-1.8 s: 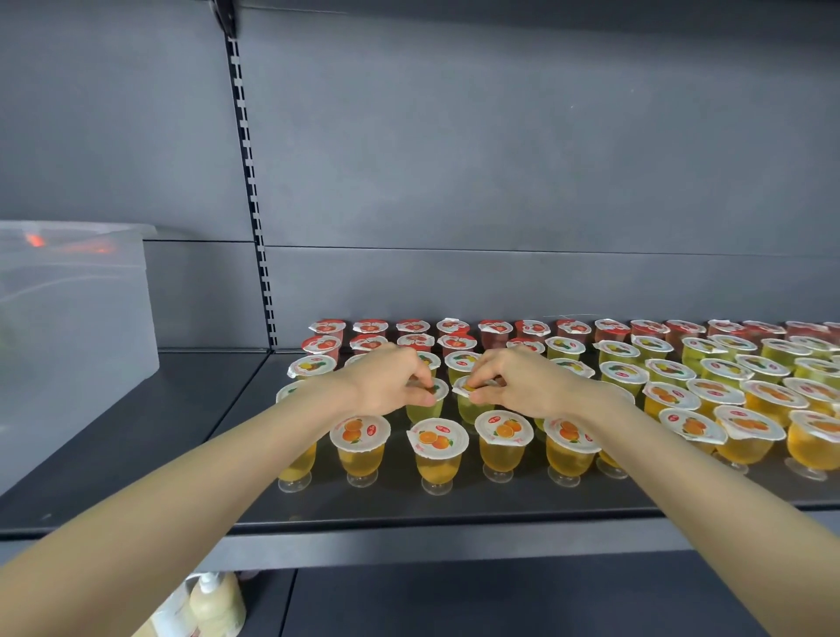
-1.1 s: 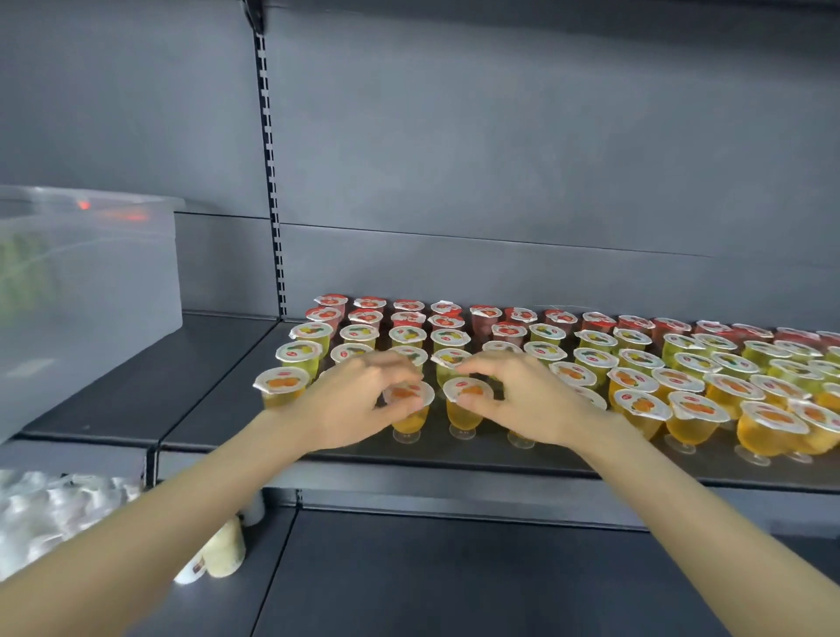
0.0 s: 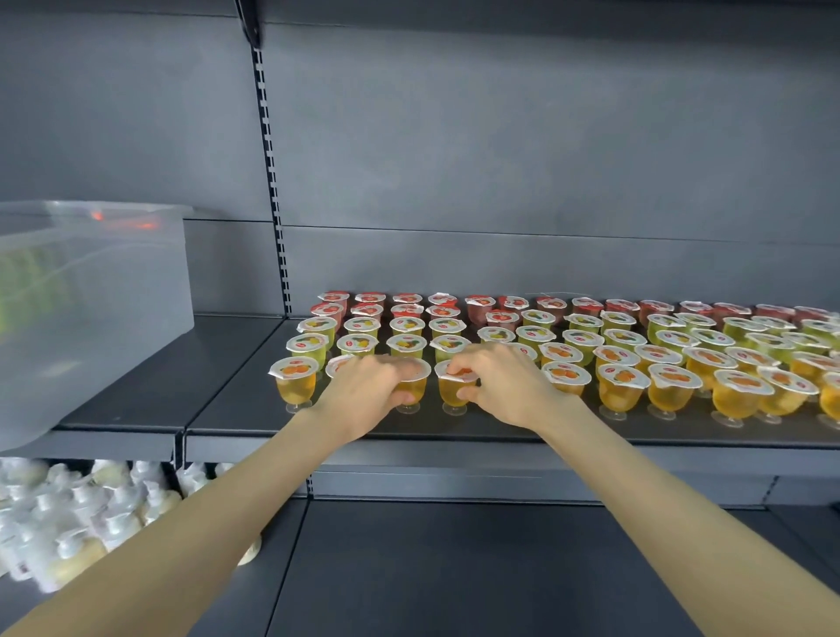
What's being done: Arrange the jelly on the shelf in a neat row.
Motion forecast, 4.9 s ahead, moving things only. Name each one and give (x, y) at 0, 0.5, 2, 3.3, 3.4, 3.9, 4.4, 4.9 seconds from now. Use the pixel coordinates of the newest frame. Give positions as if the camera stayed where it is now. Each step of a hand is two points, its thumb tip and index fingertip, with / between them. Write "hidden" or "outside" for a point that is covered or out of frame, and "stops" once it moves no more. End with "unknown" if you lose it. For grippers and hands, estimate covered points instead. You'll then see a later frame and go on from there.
left hand: (415, 385)/(427, 350) (415, 387)/(426, 358) (517, 333)/(501, 282) (485, 298)/(483, 293) (484, 300)/(483, 294) (485, 300)/(482, 299) (515, 315)/(516, 310) (503, 313)/(502, 311)
right hand: (456, 386)/(444, 366) (457, 384)/(443, 361) (581, 331)/(564, 288) (509, 303)/(507, 292) (507, 303)/(504, 295) (507, 303)/(504, 299) (531, 310)/(523, 302) (515, 313)/(512, 312)

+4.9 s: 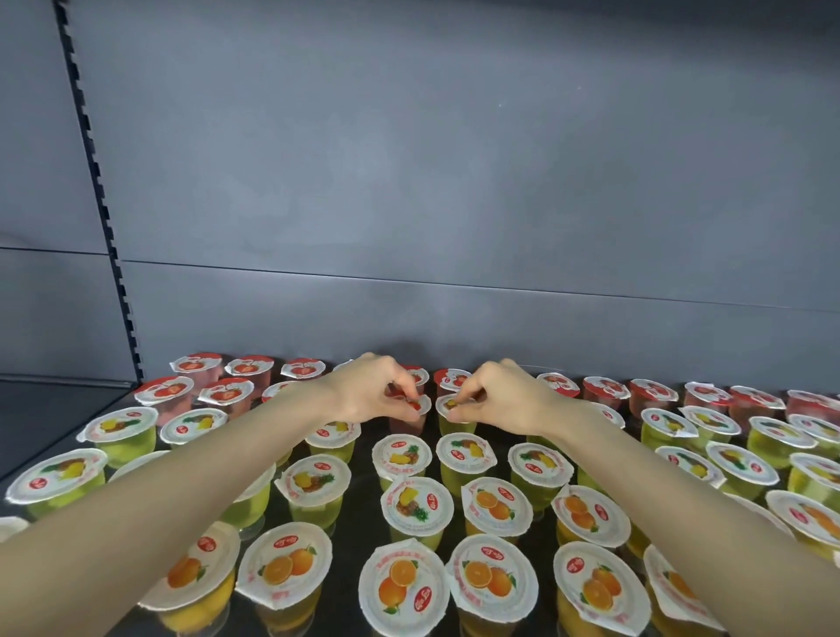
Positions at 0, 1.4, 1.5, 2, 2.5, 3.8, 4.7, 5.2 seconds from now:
orange jelly cup: (496, 511) (496, 511) (496, 511) (496, 511) (496, 511) (467, 509) (473, 511) (473, 511)
left hand: (424, 410)/(427, 403) (419, 412)/(424, 399) (418, 407)/(423, 396) (404, 464)/(419, 444) (413, 450)/(420, 434) (436, 499)/(425, 485) outside/(425, 547) outside/(430, 549)
right hand: (445, 409)/(445, 401) (443, 409)/(449, 397) (443, 404)/(446, 380) (449, 459)/(439, 438) (450, 456)/(442, 434) (463, 508)/(451, 483) (493, 636)/(466, 557) (490, 636)/(469, 560)

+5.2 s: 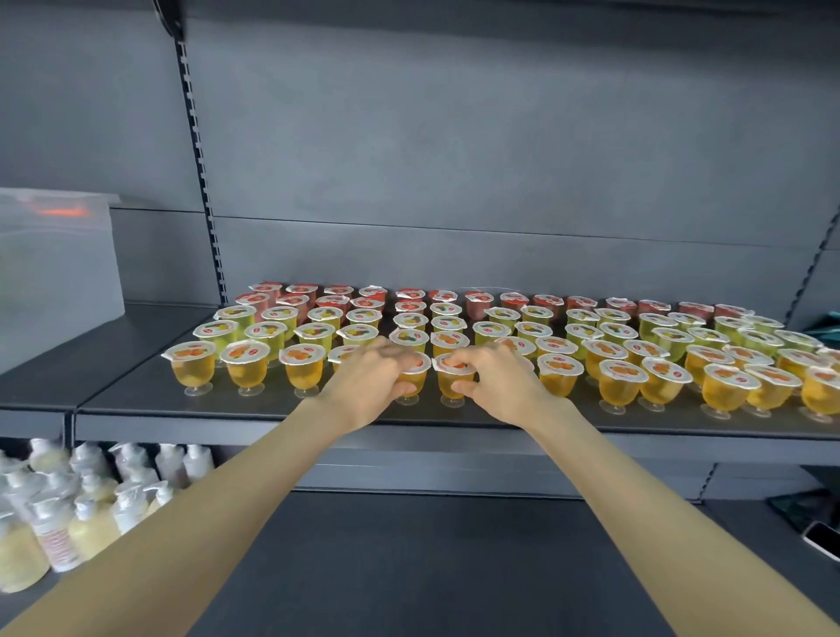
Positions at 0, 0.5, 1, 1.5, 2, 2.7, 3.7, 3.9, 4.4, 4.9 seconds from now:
left hand: (414, 382)/(424, 349) (417, 374)/(424, 345) (414, 348)/(413, 327) (417, 338)/(424, 334) (414, 324)/(421, 319) (422, 323)/(428, 318) (529, 274)/(524, 237) (568, 309)/(554, 270) (546, 302)/(533, 271) (487, 293)/(483, 283)
right hand: (453, 379)/(444, 353) (452, 378)/(445, 351) (449, 348)/(447, 334) (439, 339)/(438, 334) (442, 327)/(441, 316) (438, 325)/(432, 317) (584, 279)/(576, 242) (634, 310)/(621, 273) (597, 301)/(585, 267) (526, 296)/(522, 277)

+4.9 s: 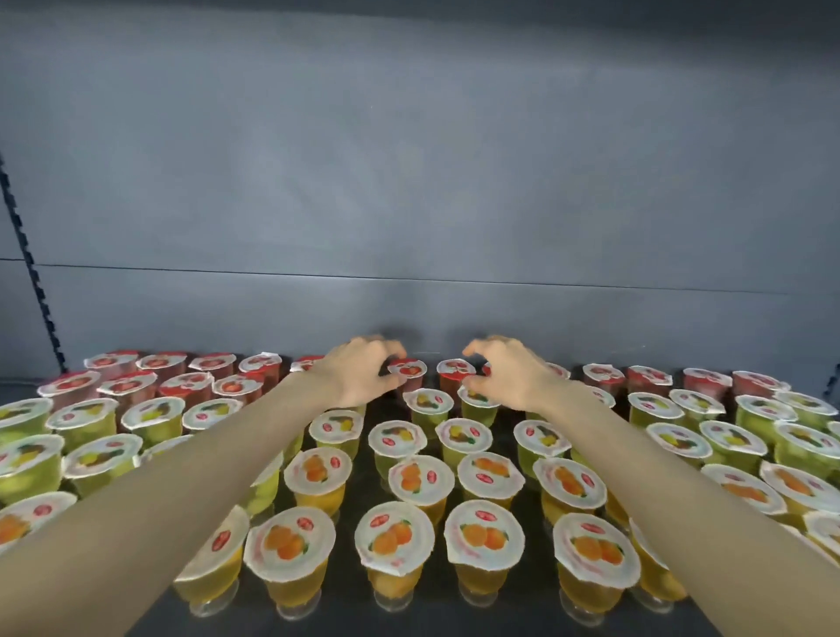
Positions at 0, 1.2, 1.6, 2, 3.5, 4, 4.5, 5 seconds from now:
green jelly cup: (428, 407) (428, 407) (425, 411) (406, 403) stops
green jelly cup: (479, 405) (479, 405) (471, 405) (457, 402) stops
left hand: (406, 373)/(406, 355) (437, 382)/(441, 371) (437, 404)/(441, 396) (416, 399)/(421, 386) (408, 439)/(424, 424) (411, 435)/(425, 420) (418, 428)/(424, 418) (450, 490)/(443, 472)
right hand: (463, 376)/(461, 346) (457, 383)/(456, 361) (465, 399)/(462, 387) (455, 396)/(449, 383) (455, 434)/(448, 418) (458, 429)/(449, 412) (456, 428)/(451, 409) (461, 481)/(473, 470)

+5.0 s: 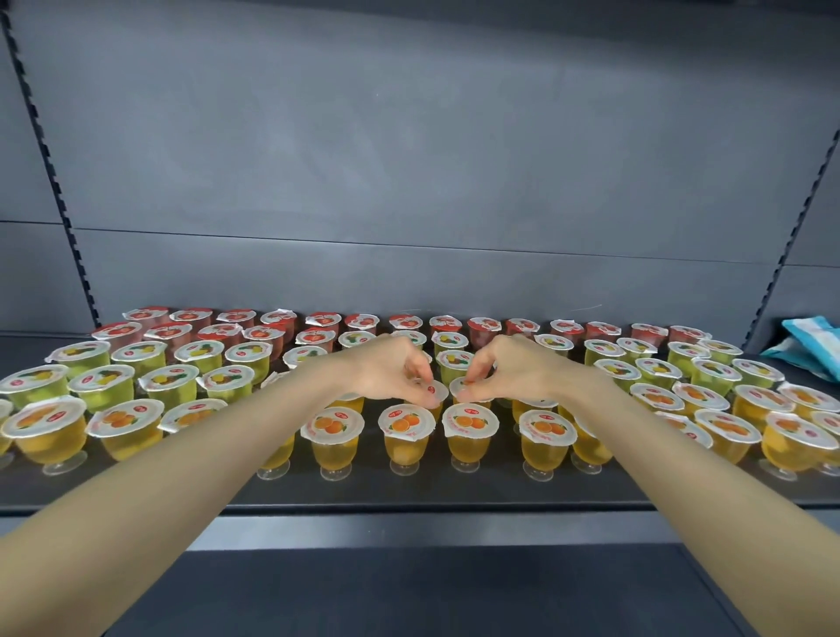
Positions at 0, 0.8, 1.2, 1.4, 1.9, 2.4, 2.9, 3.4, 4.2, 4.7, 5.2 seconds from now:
orange jelly cup: (427, 397) (407, 392) (407, 392) (407, 392) (407, 392) (407, 392) (409, 392) (412, 392) hidden hidden hidden
left hand: (445, 393)/(439, 386) (420, 443)/(430, 402) (409, 453)/(430, 410) (411, 455)/(431, 414) (410, 452)/(430, 412) (414, 386)/(425, 364) (416, 393)/(423, 379) (432, 384)/(427, 373) (588, 340)/(569, 284) (545, 332)/(536, 287) (527, 342)/(520, 322)
right hand: (453, 388)/(461, 385) (458, 431)/(446, 388) (474, 449)/(453, 413) (471, 451)/(455, 417) (462, 453)/(453, 416) (466, 381)/(457, 350) (451, 394)/(444, 378) (455, 380)/(452, 365) (661, 336)/(642, 285) (617, 340)/(607, 296) (564, 336)/(555, 312)

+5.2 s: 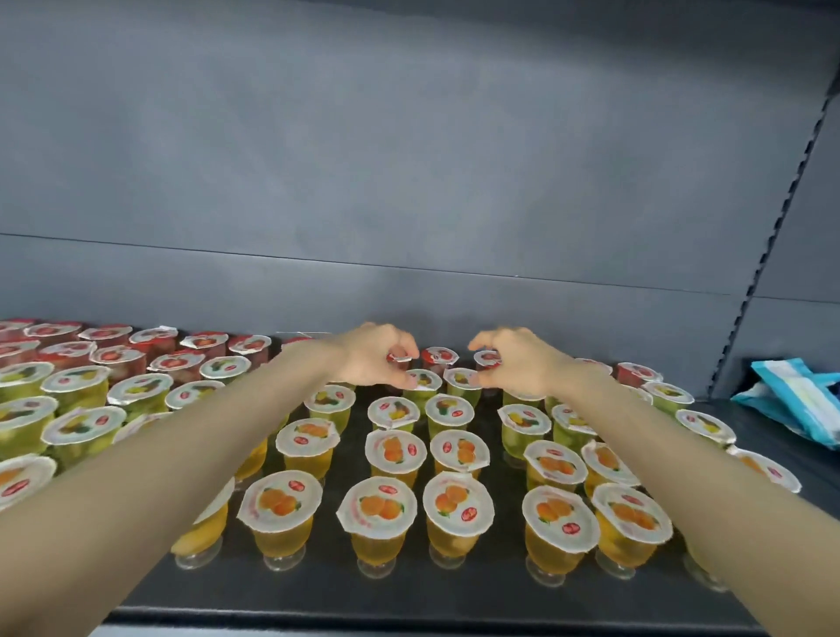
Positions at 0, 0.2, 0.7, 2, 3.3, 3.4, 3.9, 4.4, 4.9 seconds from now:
green jelly cup: (420, 385) (421, 385) (395, 379) stops
green jelly cup: (463, 384) (462, 383) (442, 380) stops
left hand: (418, 381)/(421, 354) (427, 385)/(431, 373) (405, 377)/(401, 369) (405, 374)/(404, 371) (389, 405)/(404, 396) (390, 405)/(406, 395) (403, 411)/(415, 396) (415, 455)/(415, 442) (407, 445)/(403, 435)
right hand: (467, 374)/(465, 344) (459, 381)/(456, 359) (438, 378)/(436, 365) (435, 381)/(433, 361) (440, 407)/(429, 397) (440, 408)/(429, 397) (438, 407)/(433, 381) (434, 450)/(434, 439) (429, 447)/(427, 436)

